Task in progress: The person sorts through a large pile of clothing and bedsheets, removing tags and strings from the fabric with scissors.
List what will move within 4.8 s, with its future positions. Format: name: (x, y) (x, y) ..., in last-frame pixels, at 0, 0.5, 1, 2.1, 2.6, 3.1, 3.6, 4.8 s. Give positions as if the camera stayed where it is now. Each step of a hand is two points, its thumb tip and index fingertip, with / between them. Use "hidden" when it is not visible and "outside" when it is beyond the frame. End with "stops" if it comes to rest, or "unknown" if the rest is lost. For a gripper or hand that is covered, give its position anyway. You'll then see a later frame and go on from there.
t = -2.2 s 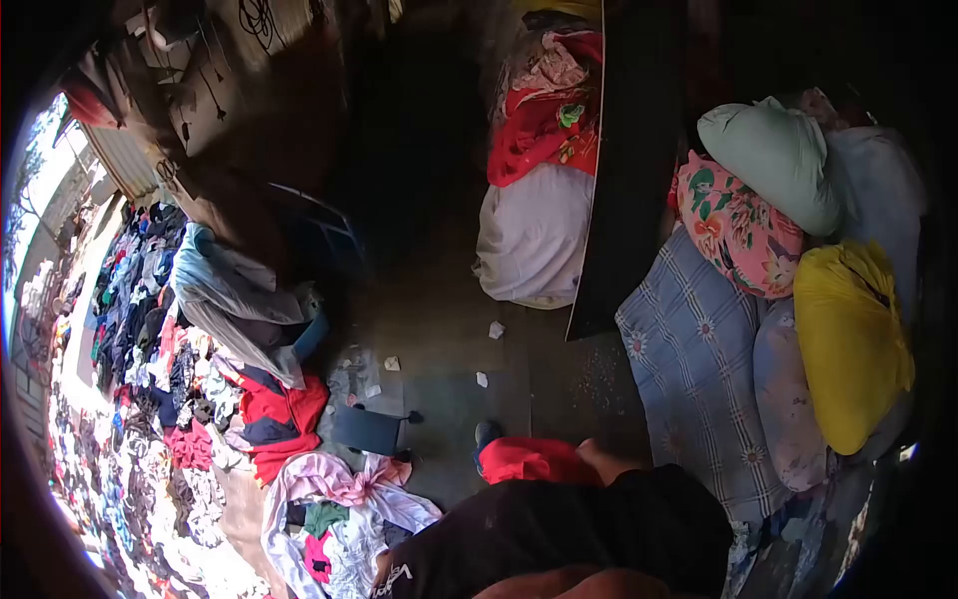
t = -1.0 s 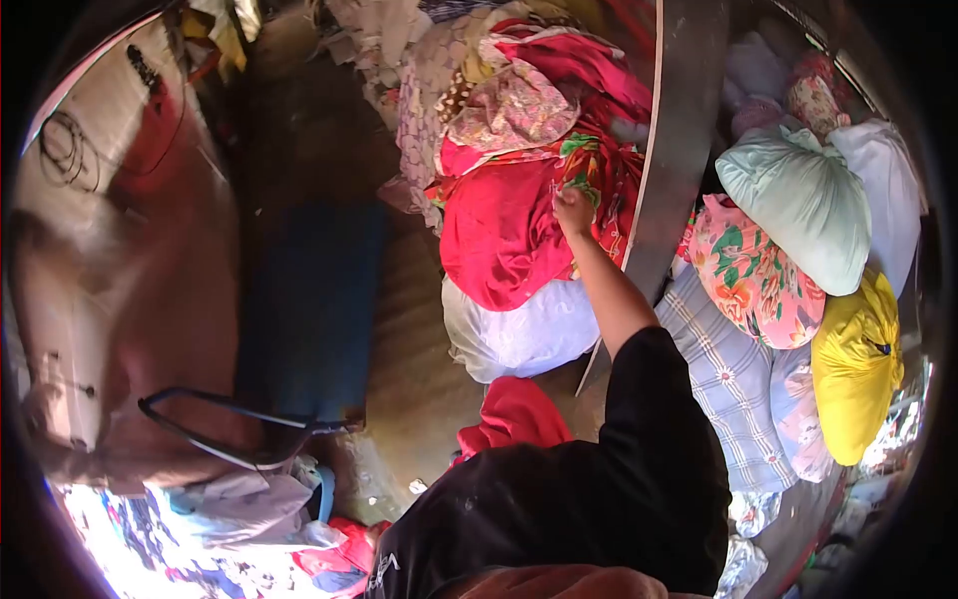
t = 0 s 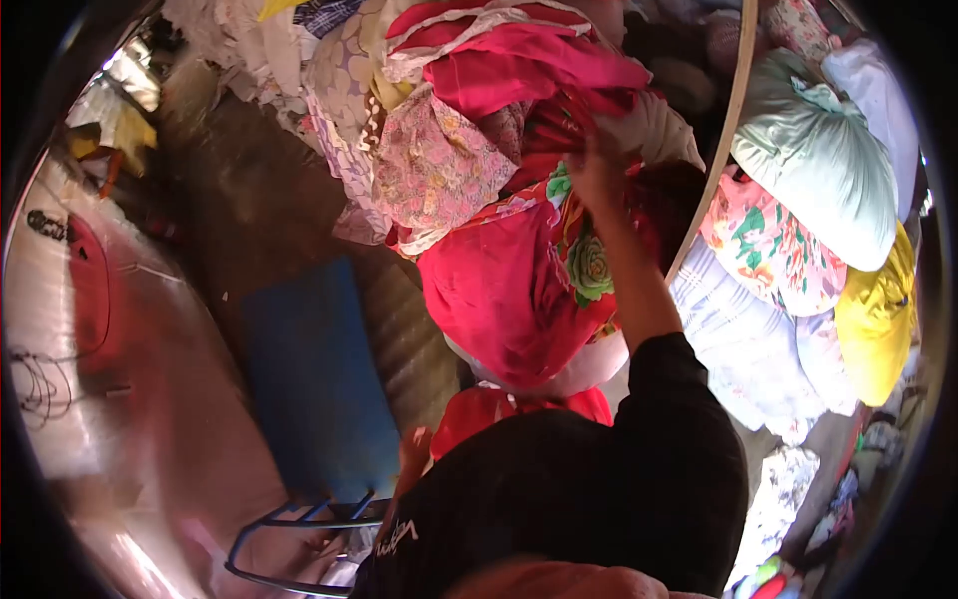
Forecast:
pale green bedsheet: hidden (568, 205) (562, 188) (501, 240) (472, 270) (442, 390) (426, 514) outside
left hand: (430, 432)/(428, 435) (508, 244)/(517, 226) (479, 155)/(490, 129) (514, 179)/(533, 182) (433, 262)/(443, 253) (368, 497)/(360, 459) outside/(330, 569) outside
right hand: (560, 159)/(577, 135) (591, 247)/(597, 222) (588, 248)/(595, 228) (425, 335)/(437, 329) (491, 319)/(493, 310) (514, 404)/(509, 393) (499, 446)/(489, 436) (570, 579)/(558, 576)

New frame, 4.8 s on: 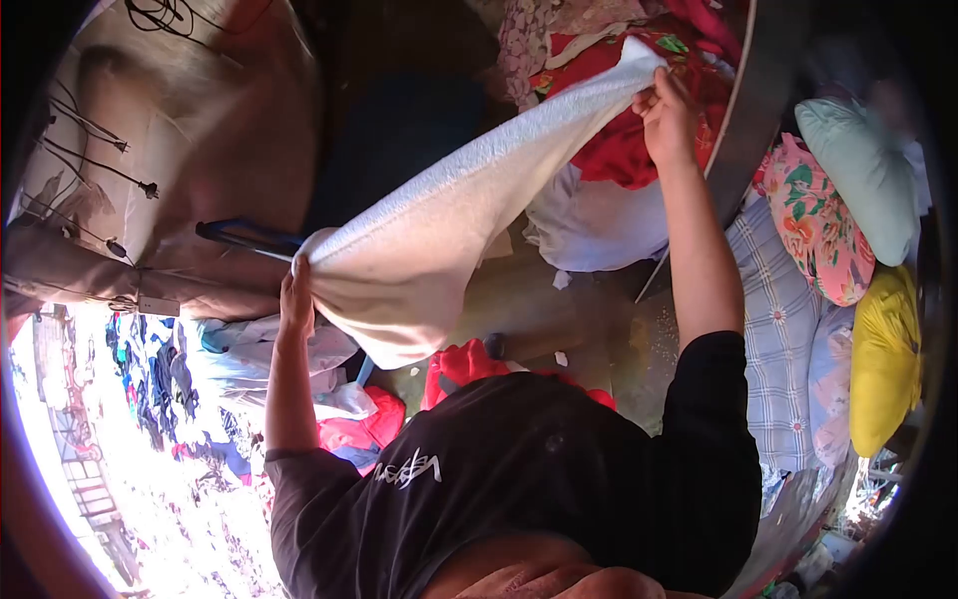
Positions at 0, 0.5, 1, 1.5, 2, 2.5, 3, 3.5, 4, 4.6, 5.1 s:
pale green bedsheet: (442, 225) (609, 185) (666, 173) (642, 188) (715, 276) (825, 314) (821, 323) (696, 234) (702, 261) (587, 250) (596, 310)
left hand: (299, 258)/(315, 254) (380, 133)/(375, 143) outside (477, 70)/(465, 46) (557, 320)/(575, 294) (650, 350)/(654, 334) (695, 323)/(701, 318) (543, 133)/(545, 135) (576, 198)/(565, 184) (516, 93)/(516, 85) outside
right hand: (660, 72)/(649, 73) (871, 95)/(860, 86) unknown

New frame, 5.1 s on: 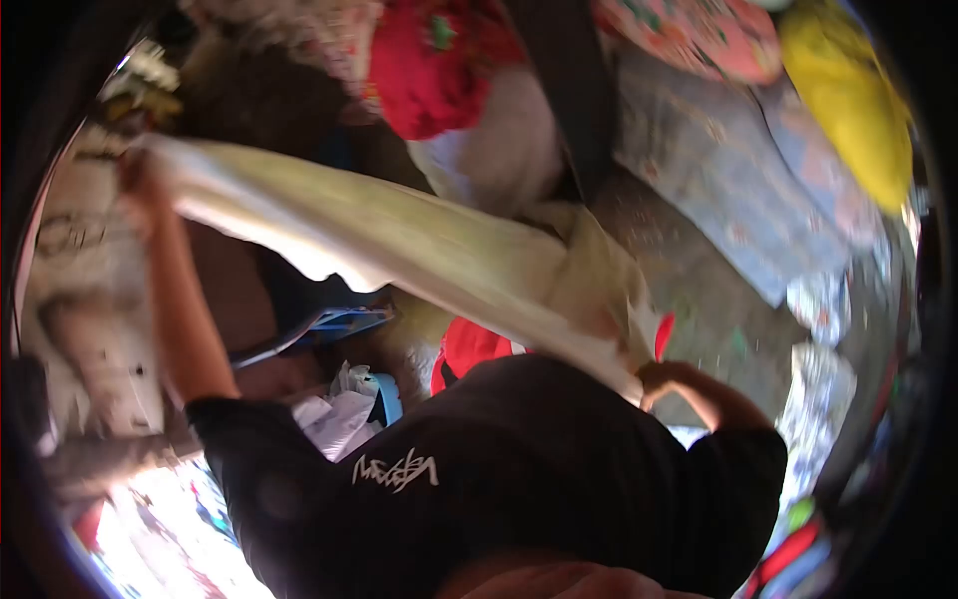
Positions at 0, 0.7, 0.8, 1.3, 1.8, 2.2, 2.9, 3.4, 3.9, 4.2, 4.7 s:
pale green bedsheet: (434, 255) (615, 208) (657, 213) (777, 233) (784, 385) (737, 395) (699, 401) (642, 404) (688, 410) stops
left hand: (149, 157)/(141, 150) outside outside (873, 109)/(857, 90) (722, 343)/(725, 332) (661, 358)/(674, 352) (613, 370)/(612, 364) (580, 343)/(577, 337) (577, 355)/(574, 348) (602, 379)/(598, 371) (621, 445)/(618, 439)
right hand: (647, 413)/(646, 398) (852, 435)/(845, 434) unknown

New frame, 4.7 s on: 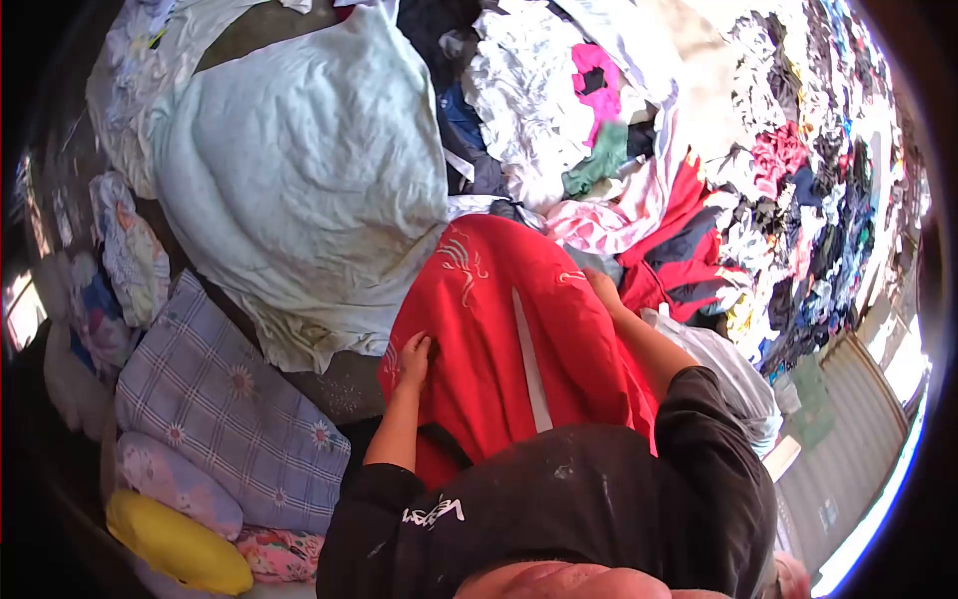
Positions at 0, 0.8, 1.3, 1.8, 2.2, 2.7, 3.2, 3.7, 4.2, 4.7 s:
small white garment: (524, 90) (524, 90) (524, 90) (534, 94) (548, 129) (573, 265) (135, 127) outside stops
pink and black garment: (596, 84) (596, 84) (596, 84) (596, 84) (596, 84) (596, 84) (596, 84) (596, 84) (593, 92) (663, 237)
left hand: (426, 338)/(427, 331) (501, 283)/(492, 259) (595, 269)/(595, 248) (589, 267)/(595, 242) (563, 234)/(558, 214) (563, 274)/(572, 262) (469, 234)/(414, 211) (573, 273)/(585, 251) (585, 251)/(592, 229) (621, 242)/(627, 219)
right hand: (575, 282)/(574, 276) (561, 300)/(563, 290) (589, 180)/(591, 181) (587, 119)/(592, 118) (585, 153)/(586, 153) (620, 274)/(618, 271) (616, 215)/(612, 212) (579, 113)/(580, 112) (616, 84)/(618, 83) (774, 268)/(770, 261)

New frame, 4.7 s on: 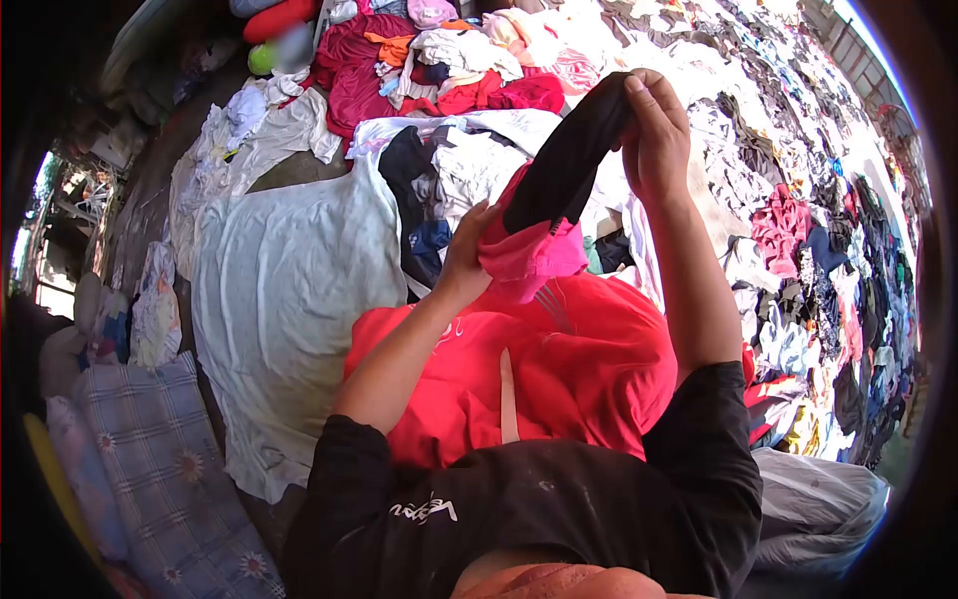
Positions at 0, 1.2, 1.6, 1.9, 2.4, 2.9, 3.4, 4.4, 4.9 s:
pink and black garment: (542, 210) (460, 264) (459, 245) (487, 218) (490, 239) (495, 312) (858, 120) hidden hidden
crumpled white garment: (472, 172) (472, 172) (472, 172) (472, 172) (472, 172) (472, 172) (472, 172) (476, 173) (488, 333)
left hand: (507, 250)/(494, 208) (403, 200)/(462, 194) (391, 213)/(418, 206) (341, 213)/(365, 200) (453, 230)/(466, 231) (492, 272)/(489, 269) (533, 321)/(534, 296) (497, 338)/(495, 309) (486, 324)/(479, 322)
right hand: (633, 82)/(625, 85) (517, 279)/(505, 242) (523, 217)/(519, 215) (614, 177)/(609, 166) (542, 223)/(538, 198) (526, 297)/(517, 294) (754, 203)/(750, 200) (492, 203)/(492, 204) (497, 261)/(493, 264)

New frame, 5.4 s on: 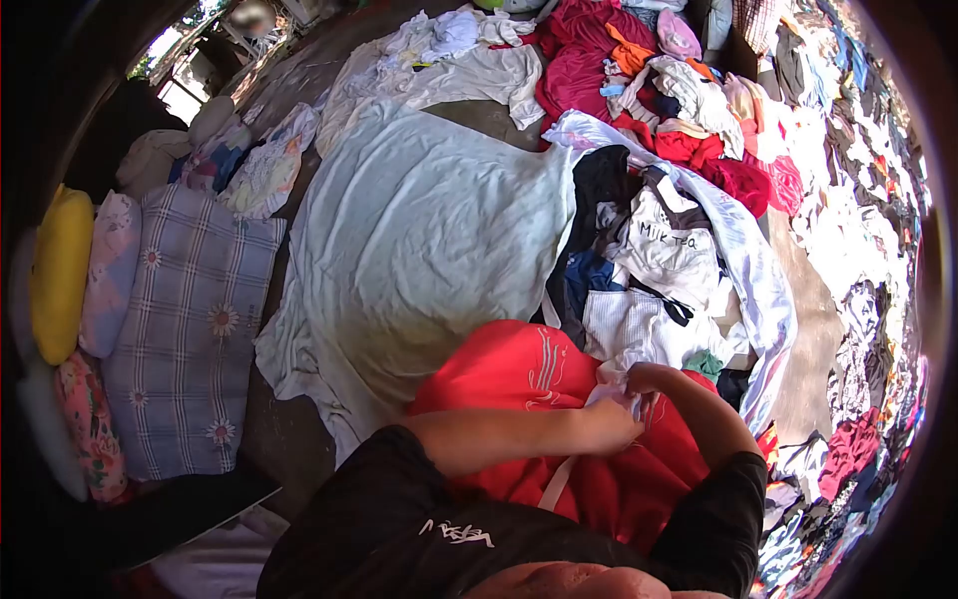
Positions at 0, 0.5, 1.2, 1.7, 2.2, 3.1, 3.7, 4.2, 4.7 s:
crumpled white garment: (617, 398) (572, 41) (470, 40) (470, 40) (470, 40) (470, 40) (470, 40) (470, 40) hidden
white Milk Tea shirt with dark sleeves: (666, 243) (666, 243) (675, 242) (717, 284) (533, 200) (382, 299) stops
white textured garment: (641, 329) (641, 329) (641, 329) (641, 329) (641, 329) (641, 329) (639, 327) (730, 298) (666, 187)
left hand: (620, 444)/(624, 429) (605, 451)/(623, 429) (624, 439)/(638, 408) (652, 317)/(648, 291) (386, 135)/(393, 130) (476, 338)/(473, 325) (624, 446)/(634, 422) (657, 377)/(655, 339) (636, 288)/(625, 262)
right hand: (623, 387)/(624, 390) (657, 258)/(657, 256) (715, 254)/(711, 262) (886, 281)/(865, 283) (665, 149)/(673, 174) (654, 372)/(652, 374) (641, 344)/(644, 342) (774, 249)/(770, 253) unknown

